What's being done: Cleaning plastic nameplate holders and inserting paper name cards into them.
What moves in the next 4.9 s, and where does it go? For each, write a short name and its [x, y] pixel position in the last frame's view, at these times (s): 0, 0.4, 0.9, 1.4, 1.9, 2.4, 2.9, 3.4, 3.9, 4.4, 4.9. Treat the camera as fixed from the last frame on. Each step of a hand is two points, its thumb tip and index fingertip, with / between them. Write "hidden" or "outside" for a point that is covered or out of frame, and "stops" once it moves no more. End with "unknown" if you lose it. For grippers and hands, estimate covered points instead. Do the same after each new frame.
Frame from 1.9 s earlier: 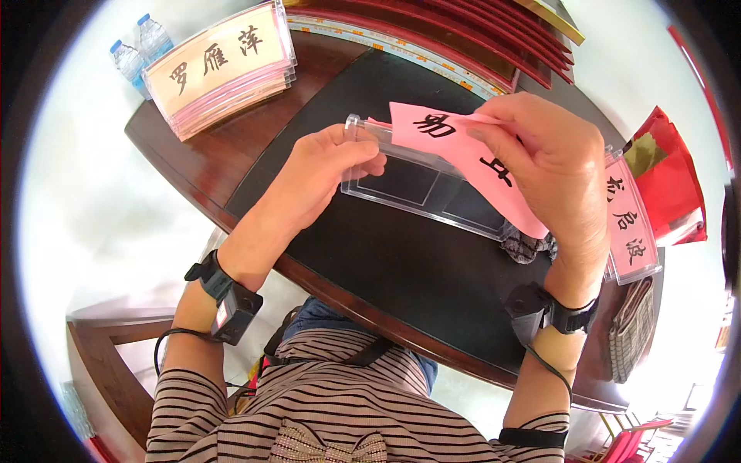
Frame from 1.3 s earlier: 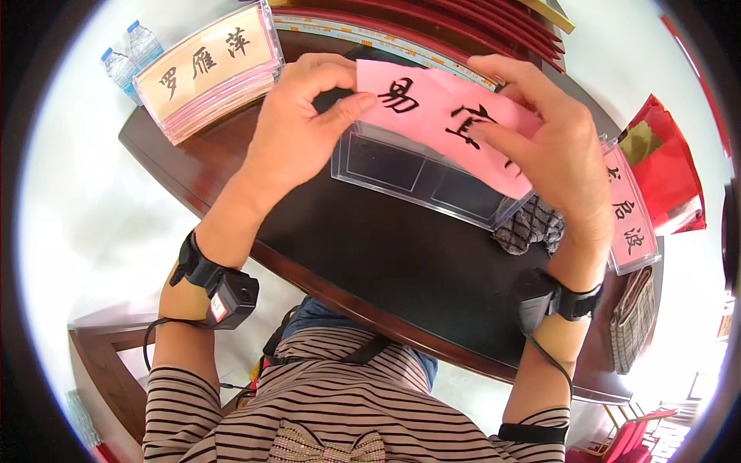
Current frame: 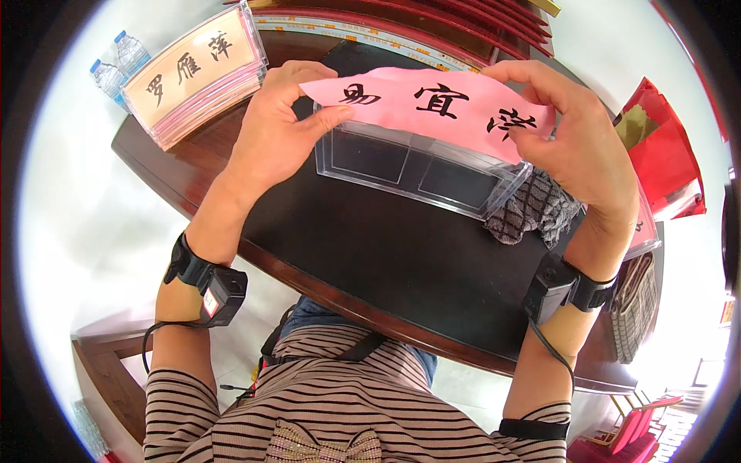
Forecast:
pink paper name card (易宜萍): [431, 106] [431, 99] [431, 90] [446, 96] [477, 62] [470, 81] [460, 99] [460, 101] [457, 105] [457, 103] [457, 118]
clear plastic nameplate holder: [417, 166] [417, 164] [419, 164] [424, 156] [437, 150] [427, 148] stops
left hand: [345, 115]/[339, 89] [362, 113]/[357, 88] [366, 122]/[359, 95] [382, 107]/[375, 92] [391, 117]/[391, 75] [380, 97]/[385, 75] [370, 101]/[368, 81] [365, 103]/[366, 84] [365, 99]/[368, 76] [402, 118]/[379, 90] [390, 113]/[370, 102]
right hand: [531, 132]/[499, 78] [520, 128]/[500, 76] [511, 118]/[515, 101] [507, 129]/[509, 117] [548, 96]/[553, 88] [536, 125]/[545, 100] [526, 142]/[538, 127] [522, 144]/[529, 131] [516, 142]/[523, 129] [514, 141]/[522, 126] [513, 148]/[520, 135]

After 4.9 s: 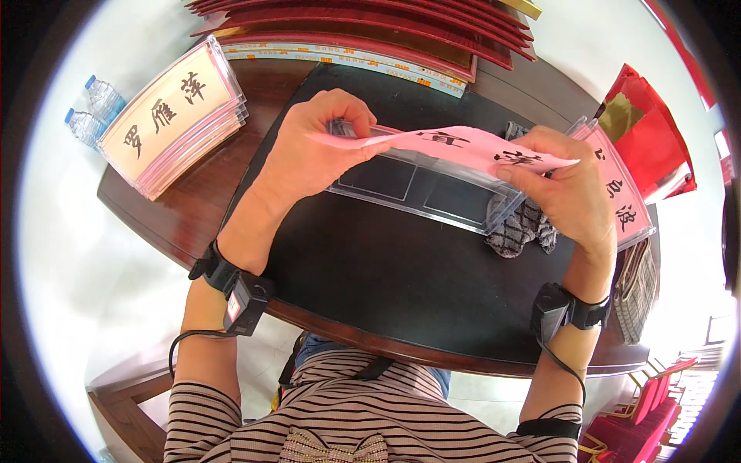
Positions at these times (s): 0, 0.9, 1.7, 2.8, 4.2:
pink paper name card (易宜萍): [446, 144] [428, 137] [432, 126] [444, 118] [434, 125]
left hand: [377, 144]/[356, 135] [368, 140]/[364, 124] [378, 138]/[366, 122] [412, 132]/[484, 24] [372, 93]/[408, 63]
right hand: [506, 169]/[511, 154] [492, 168]/[493, 158] [498, 158]/[504, 150] [490, 167]/[507, 159] [513, 144]/[530, 148]

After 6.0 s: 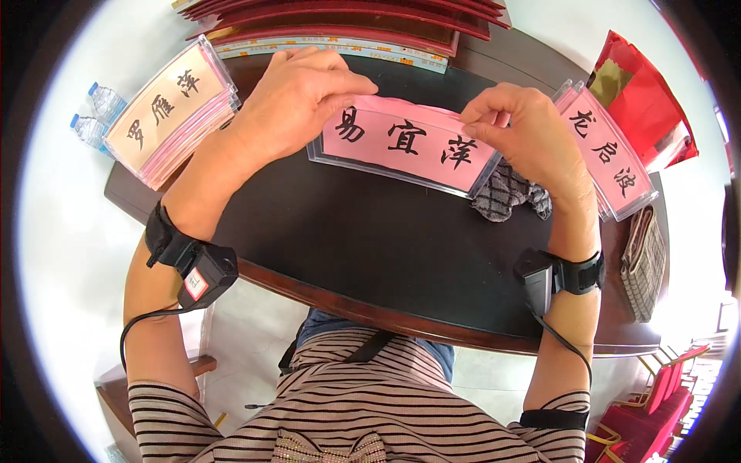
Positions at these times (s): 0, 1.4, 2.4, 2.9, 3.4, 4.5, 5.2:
pink paper name card (易宜萍): [403, 140] [404, 142] [402, 146] [402, 144] [403, 142] [400, 134] [379, 82]
clear plastic nameplate holder: [401, 148] [402, 147] [401, 149] [401, 148] [402, 145] [399, 139] [375, 83]
left hand: [345, 103]/[364, 89] [340, 102]/[354, 95] [347, 110]/[358, 101] [355, 117]/[375, 105] [354, 111]/[369, 101] [337, 104]/[345, 79] [307, 82]/[300, 81]
right hand: [475, 128]/[476, 120] [473, 129]/[477, 124] [479, 127]/[481, 132] [476, 132]/[481, 134] [479, 129]/[481, 129] [481, 131]/[486, 124] [474, 97]/[483, 65]

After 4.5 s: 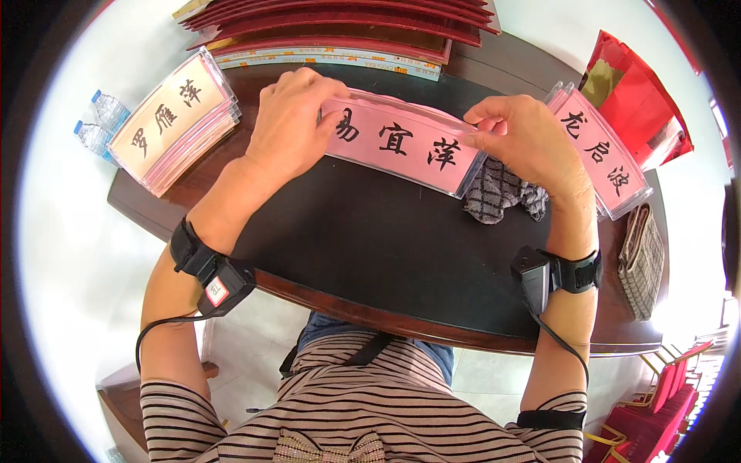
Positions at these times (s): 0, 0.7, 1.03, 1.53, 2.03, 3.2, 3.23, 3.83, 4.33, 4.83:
pink paper name card (易宜萍): [395, 140] [373, 90] [398, 64] [427, 109] [400, 116] [380, 82] [378, 82] [362, 72] [357, 90] [392, 83]
clear plastic nameplate holder: [394, 145] [368, 92] [397, 73] [427, 109] [397, 113] [376, 85] [374, 84] [356, 72] [353, 93] [388, 83]
gray checked cloth: [504, 193] [504, 193] [504, 193] [504, 193] [504, 193] [534, 129] [537, 125] [444, 88] [440, 98] [471, 98]
left hand: [334, 112]/[341, 88] [305, 91]/[298, 91] [377, 129]/[379, 110] [358, 68]/[412, 89] [381, 102]/[402, 89] [340, 81]/[360, 68] [342, 81]/[361, 67] [327, 81]/[390, 52] [332, 85]/[399, 65] [331, 110]/[386, 71]
right hand: [473, 135]/[478, 128] [464, 102]/[473, 70] [463, 56]/[399, 91] [446, 133]/[436, 107] [426, 119]/[428, 100] [570, 90]/[569, 85] [579, 85]/[578, 81] [404, 137]/[391, 95] [388, 169]/[356, 123] [420, 120]/[441, 59]

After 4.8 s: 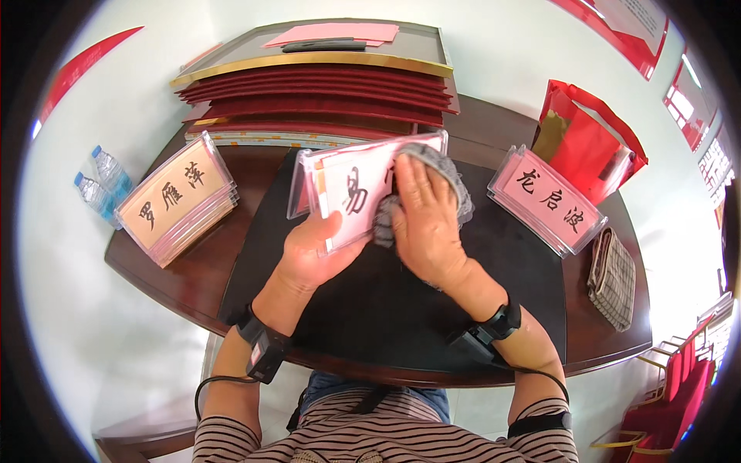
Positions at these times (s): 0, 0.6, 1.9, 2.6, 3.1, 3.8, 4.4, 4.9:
pink paper name card (易宜萍): [373, 185] [358, 186] [315, 164] [316, 178] [336, 197] [379, 249] [374, 223] [367, 210]
clear plastic nameplate holder: [369, 185] [358, 186] [321, 166] [313, 186] [337, 205] [377, 248] [376, 225] [367, 213]
gray checked cloth: [434, 188] [422, 203] [390, 263] [429, 226] [371, 221] [403, 169] [453, 207] [427, 218]
left hand: [327, 211]/[366, 172] [286, 184]/[350, 155] [287, 161]/[310, 149] [281, 174]/[308, 161] [312, 160]/[371, 154] [365, 219]/[395, 208] [338, 230]/[389, 196] [333, 220]/[372, 186]
right hand: [394, 207]/[409, 155] [381, 216]/[375, 168] [390, 230]/[397, 220] [428, 253]/[421, 227] [393, 237]/[389, 172] [387, 206]/[406, 148] [461, 145]/[467, 146] [422, 167]/[406, 173]

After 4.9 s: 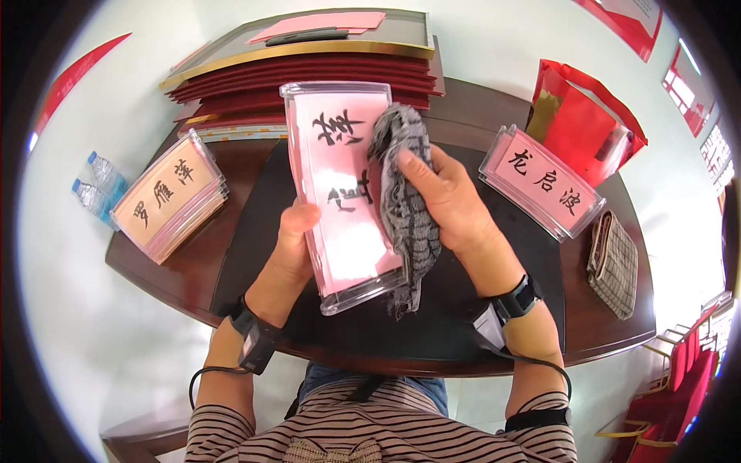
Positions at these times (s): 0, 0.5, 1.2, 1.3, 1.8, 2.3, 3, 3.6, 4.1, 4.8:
pink paper name card (易宜萍): [347, 197] [293, 158] [290, 141] [299, 154] [392, 237] [388, 223] [364, 206] [291, 157] [294, 144] [282, 143]
clear plastic nameplate holder: [347, 199] [294, 167] [290, 141] [298, 148] [397, 230] [391, 221] [367, 204] [299, 154] [306, 155] [286, 145]
gray checked cloth: [405, 203] [380, 229] [421, 213] [459, 184] [444, 160] [452, 151] [471, 158] [389, 204] [410, 254] [424, 214]
left hand: [311, 207]/[354, 172] [255, 157]/[316, 137] [299, 165]/[309, 147] [304, 179]/[306, 157] [373, 268]/[375, 231] [371, 267]/[375, 227] [351, 246]/[357, 215] [274, 166]/[307, 145] [228, 159]/[300, 138] [228, 150]/[242, 132]
right hand: [401, 151]/[388, 158] [361, 216]/[352, 206] [411, 207]/[413, 173] [454, 156]/[460, 137] [434, 187]/[444, 138] [437, 156]/[446, 128] [467, 121]/[470, 114] [363, 205]/[384, 182] [381, 197]/[368, 189] [427, 151]/[414, 158]

